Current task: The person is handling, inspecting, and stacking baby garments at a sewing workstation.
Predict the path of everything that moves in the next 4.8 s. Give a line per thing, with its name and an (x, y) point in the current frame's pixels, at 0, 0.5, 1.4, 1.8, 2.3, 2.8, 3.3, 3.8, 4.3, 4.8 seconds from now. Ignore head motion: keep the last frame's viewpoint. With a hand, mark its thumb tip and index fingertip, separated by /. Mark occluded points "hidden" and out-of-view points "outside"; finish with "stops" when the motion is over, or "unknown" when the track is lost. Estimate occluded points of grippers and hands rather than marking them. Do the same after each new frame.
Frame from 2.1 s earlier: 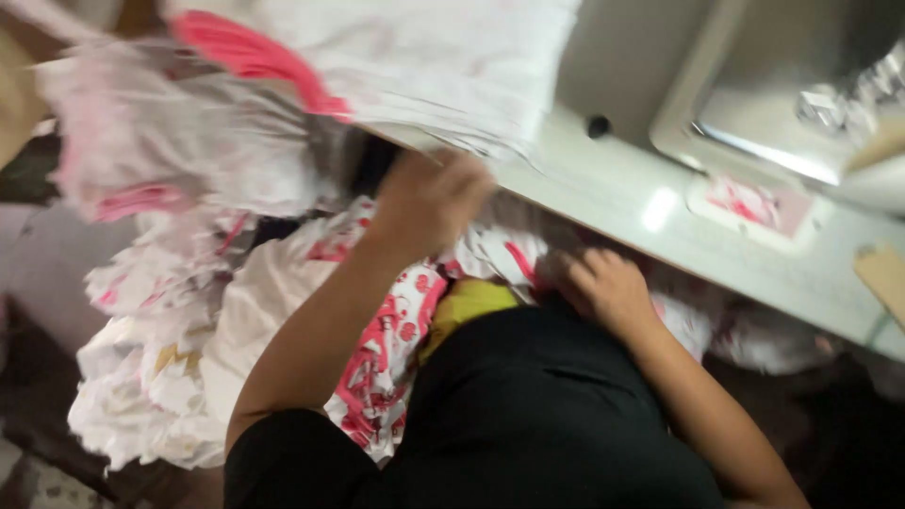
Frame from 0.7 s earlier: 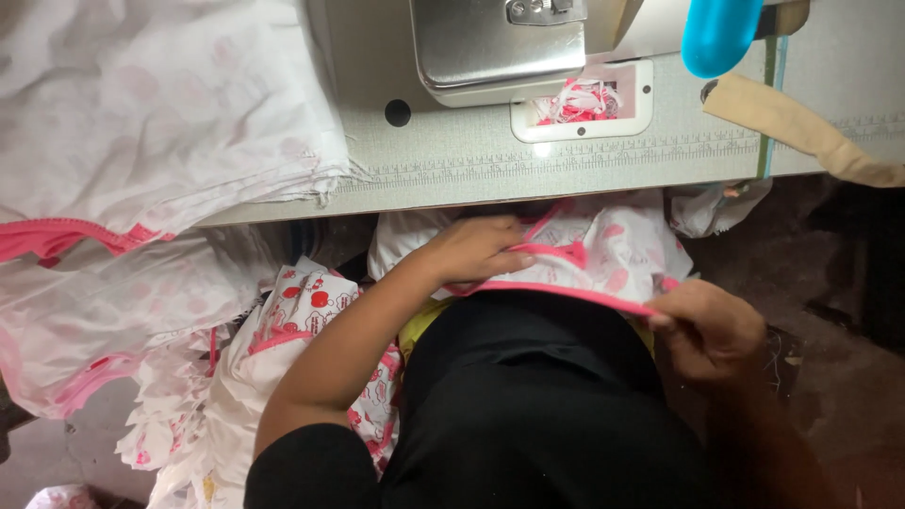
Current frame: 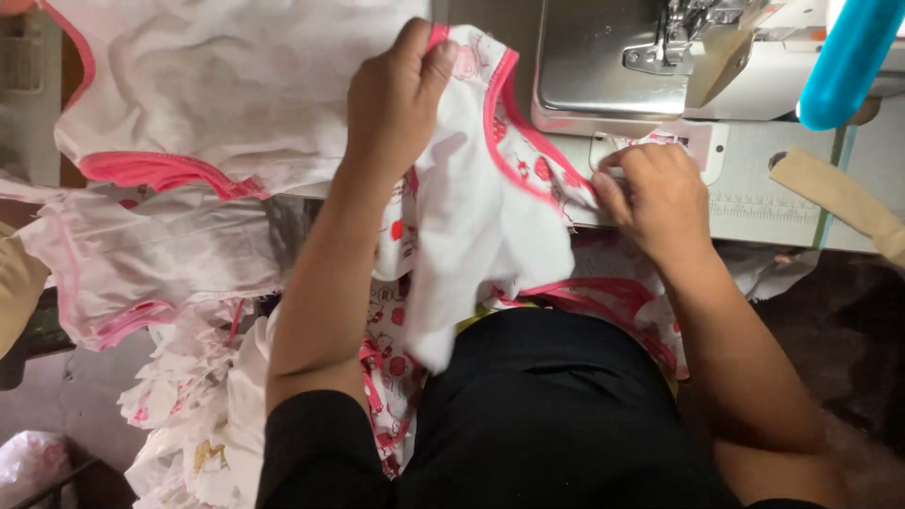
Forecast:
white printed baby vest with pink trim: (474, 198) (475, 179) (493, 201) (489, 197) (479, 179) (480, 173) (486, 170) (486, 174) (487, 176) (526, 217)
left hand: (446, 52)/(433, 65) (553, 195)/(545, 182) (586, 221)/(578, 215) (579, 211)/(571, 207) (594, 215)/(588, 209) (596, 206)/(586, 205) (580, 197)/(576, 201) (580, 198)/(573, 201) (577, 216)/(571, 216) (527, 238)/(529, 235)
right hand: (597, 178)/(612, 176) (601, 204)/(610, 186) (622, 233)/(644, 190) (620, 210)/(631, 207) (602, 217)/(608, 214) (595, 224)/(600, 219) (629, 196)/(634, 200) (575, 236)/(595, 227) (591, 224)/(615, 169) (557, 287)/(561, 267)

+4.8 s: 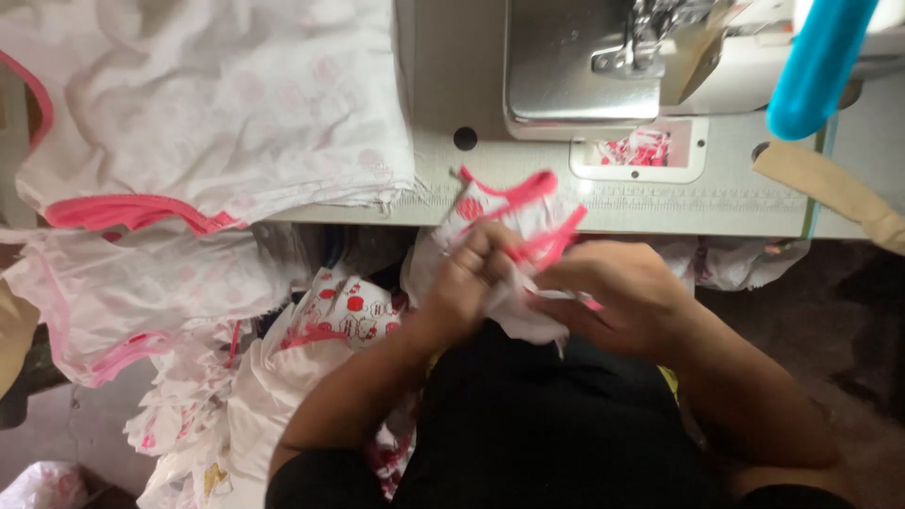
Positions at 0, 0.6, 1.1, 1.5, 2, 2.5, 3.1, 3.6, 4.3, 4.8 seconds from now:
white printed baby vest with pink trim: (502, 247) (416, 133) (431, 122) (423, 106) (426, 115) (469, 116) (445, 117) (431, 111) (459, 149) (605, 198)
left hand: (509, 260)/(511, 258) (640, 83)/(614, 81) (644, 67)/(623, 78) (620, 26)/(614, 25) outside outside (603, 141)/(600, 147) (610, 88)/(625, 30) (498, 152)/(503, 134) (708, 214)/(676, 201)
right hand: (542, 311)/(544, 291) (601, 166)/(589, 146) (627, 150)/(619, 132) (630, 130)/(625, 106) (608, 147)/(634, 111) (612, 146)/(638, 109) (639, 131)/(645, 113) (770, 133)/(772, 127) (719, 175)/(691, 182) (740, 211)/(720, 162)

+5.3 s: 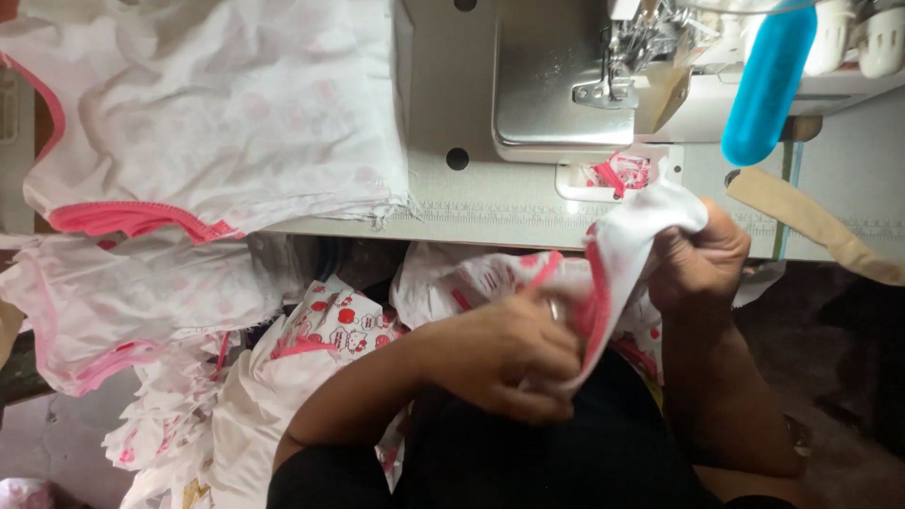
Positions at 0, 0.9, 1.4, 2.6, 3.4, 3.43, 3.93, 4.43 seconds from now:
white printed baby vest with pink trim: (580, 276) (500, 243) (510, 182) (507, 182) (500, 196) (505, 196) (520, 185) (526, 165)
left hand: (571, 406)/(539, 373) (478, 166)/(461, 97) (559, 165)/(593, 155) (623, 205)/(625, 186) (554, 82)/(516, 87) (566, 72)/(533, 80) (600, 137)/(581, 121) (583, 103)/(585, 122)
right hand: (662, 226)/(664, 213) (578, 227)/(578, 226) (608, 176)/(606, 179) (605, 213)/(602, 209) (589, 268)/(577, 263) (592, 274)/(583, 269) (588, 214)/(601, 193) (596, 207)/(603, 223)

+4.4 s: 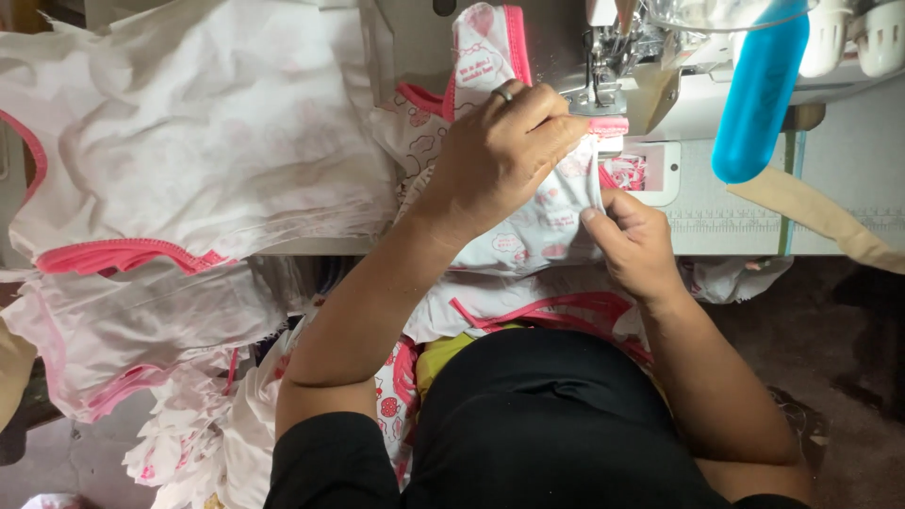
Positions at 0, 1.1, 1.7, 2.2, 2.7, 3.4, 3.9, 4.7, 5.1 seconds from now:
white printed baby vest with pink trim: (509, 177) (527, 165) (521, 160) (518, 166) (488, 117) (511, 146) (508, 162) (505, 167) (506, 184)
right hand: (587, 211)/(594, 228) (595, 204)/(592, 197) (594, 205)/(588, 185) (598, 208)/(591, 188) (620, 158)/(603, 175) (633, 208)/(597, 207) (580, 266)/(604, 269) (593, 251)/(604, 239) (604, 299)/(641, 239)

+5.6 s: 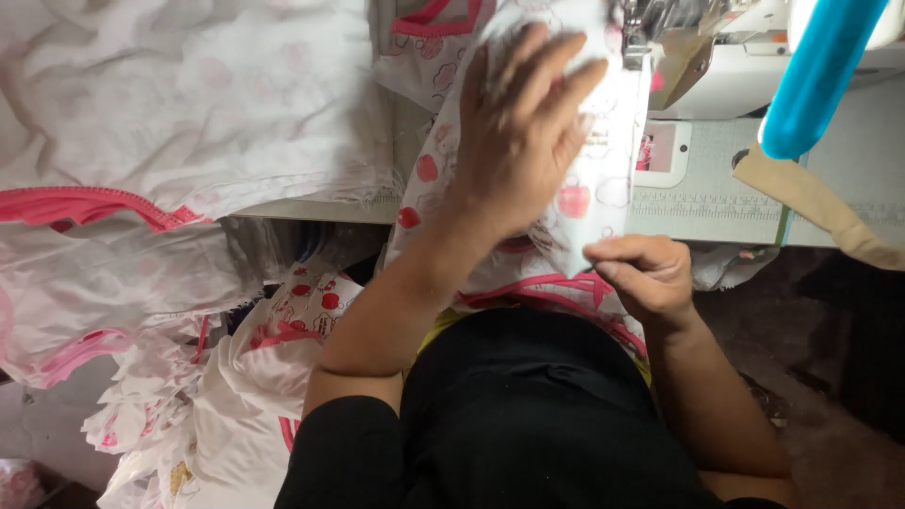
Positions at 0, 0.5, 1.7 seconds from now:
white printed baby vest with pink trim: (523, 148) (552, 53) (423, 124)
right hand: (602, 266)/(598, 246) (619, 153)/(607, 106) (305, 147)/(333, 158)

